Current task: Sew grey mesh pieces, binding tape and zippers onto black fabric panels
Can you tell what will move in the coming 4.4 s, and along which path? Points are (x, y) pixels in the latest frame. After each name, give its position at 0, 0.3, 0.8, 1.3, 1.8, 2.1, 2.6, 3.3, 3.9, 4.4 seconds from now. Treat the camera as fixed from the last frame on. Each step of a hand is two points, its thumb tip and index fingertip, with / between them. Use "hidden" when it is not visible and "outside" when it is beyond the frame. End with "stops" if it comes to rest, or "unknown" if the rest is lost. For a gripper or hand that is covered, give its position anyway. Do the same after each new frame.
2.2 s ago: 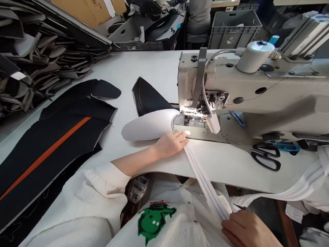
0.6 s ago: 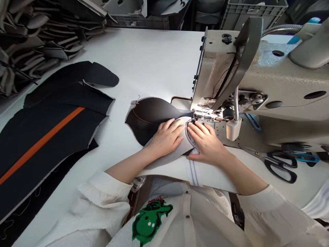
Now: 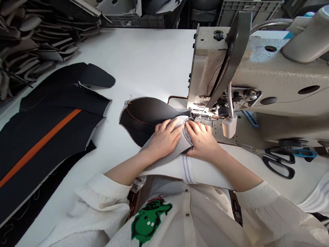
grey mesh and black fabric piece: (155, 127) (157, 124) (156, 124) (156, 124) (166, 118) (167, 117) (168, 115) (170, 103) (173, 95) (174, 93)
white striped binding tape: (189, 170) (189, 171) (190, 170) (191, 171) (202, 167) (202, 167) (206, 171) (204, 170) (205, 168) (206, 168)
left hand: (179, 135)/(183, 126) (178, 133)/(183, 127) (179, 133)/(183, 127) (181, 132)/(183, 127) (190, 125)/(193, 122) (189, 121)/(193, 120) (182, 138)/(191, 133) (179, 125)/(189, 128) (181, 114)/(190, 118) (180, 115)/(190, 119)
right hand: (181, 150)/(186, 123) (180, 153)/(184, 126) (186, 153)/(190, 137) (185, 147)/(183, 133) (202, 134)/(192, 128) (199, 135)/(192, 125) (193, 142)/(195, 128) (193, 134)/(195, 122) (194, 130)/(193, 121) (194, 130)/(193, 121)

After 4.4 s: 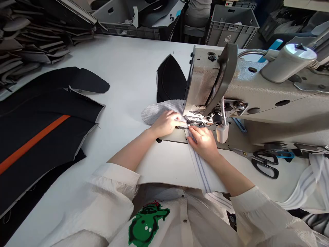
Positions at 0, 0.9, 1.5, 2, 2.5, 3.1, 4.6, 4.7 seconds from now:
grey mesh and black fabric piece: (169, 101) (166, 107) (139, 126) (144, 129) (144, 129) (135, 134) (86, 144) (119, 176)
white striped binding tape: (202, 173) (200, 178) (198, 175) (199, 178) (190, 182) (184, 182) hidden hidden
black-handled scissors: (259, 160) (259, 160) (259, 160) (228, 161) (200, 153) (194, 158) (258, 163) (258, 163)
large black panel with orange stripe: (37, 137) (37, 137) (37, 137) (37, 137) (37, 137) (37, 137) outside outside
left hand: (175, 122)/(184, 125) (179, 131)/(181, 127) (173, 152)/(168, 141) (176, 142)/(176, 143) (174, 143)/(174, 144) (171, 142)/(172, 144) (51, 140)/(53, 136) (88, 159)/(97, 149)
right hand: (188, 136)/(187, 127) (188, 147)/(185, 138) (236, 159)/(226, 151) (233, 168)/(224, 156) (195, 156)/(188, 144) (197, 156)/(188, 149) (195, 172)/(182, 175) (170, 159)/(158, 156)

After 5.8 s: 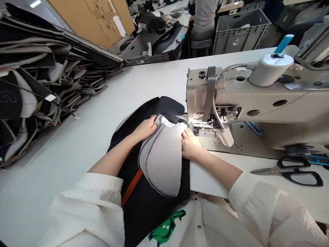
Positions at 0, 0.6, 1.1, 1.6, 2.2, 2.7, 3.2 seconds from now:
grey mesh and black fabric piece: (163, 156) (170, 156) (178, 165) (180, 164) (183, 162) (183, 160) (185, 158)
large black panel with orange stripe: (131, 185) (138, 169) (142, 163) (142, 164) (143, 164) (142, 161) (143, 161)
left hand: (154, 124)/(159, 117) (173, 136)/(184, 129) (189, 138)/(192, 134) (196, 138)/(195, 138) (196, 135)/(197, 134) stops
right hand: (177, 150)/(177, 134) (193, 164)/(182, 149) (192, 164)/(188, 159) (196, 163)/(193, 162) (199, 159)/(195, 159) (198, 170)/(195, 167) (199, 167)/(195, 165)

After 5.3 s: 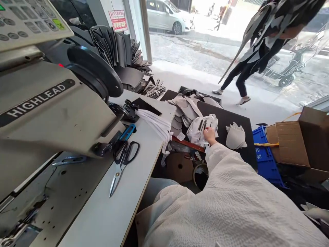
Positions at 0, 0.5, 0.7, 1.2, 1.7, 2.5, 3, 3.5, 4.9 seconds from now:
white zipper strip: (205, 126) (211, 128) (214, 128) outside outside outside outside outside outside
right hand: (203, 126)/(204, 129) (210, 127)/(211, 128) (213, 120)/(212, 121) outside outside outside outside outside outside

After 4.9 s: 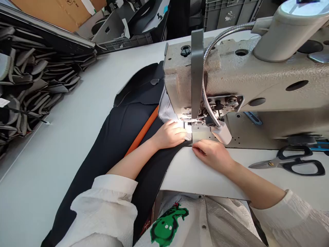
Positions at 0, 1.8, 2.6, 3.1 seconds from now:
grey mesh and black fabric piece: (169, 112) (168, 94) (167, 91) (167, 90)
large black panel with orange stripe: (121, 145) (114, 151) (117, 146) (114, 151)
left hand: (186, 137)/(184, 136) (184, 128)/(187, 127) (183, 121)/(186, 121) (183, 121)/(181, 124)
right hand: (196, 147)/(194, 150) (201, 133)/(195, 128) (197, 134)/(192, 129) (196, 135)/(191, 130)

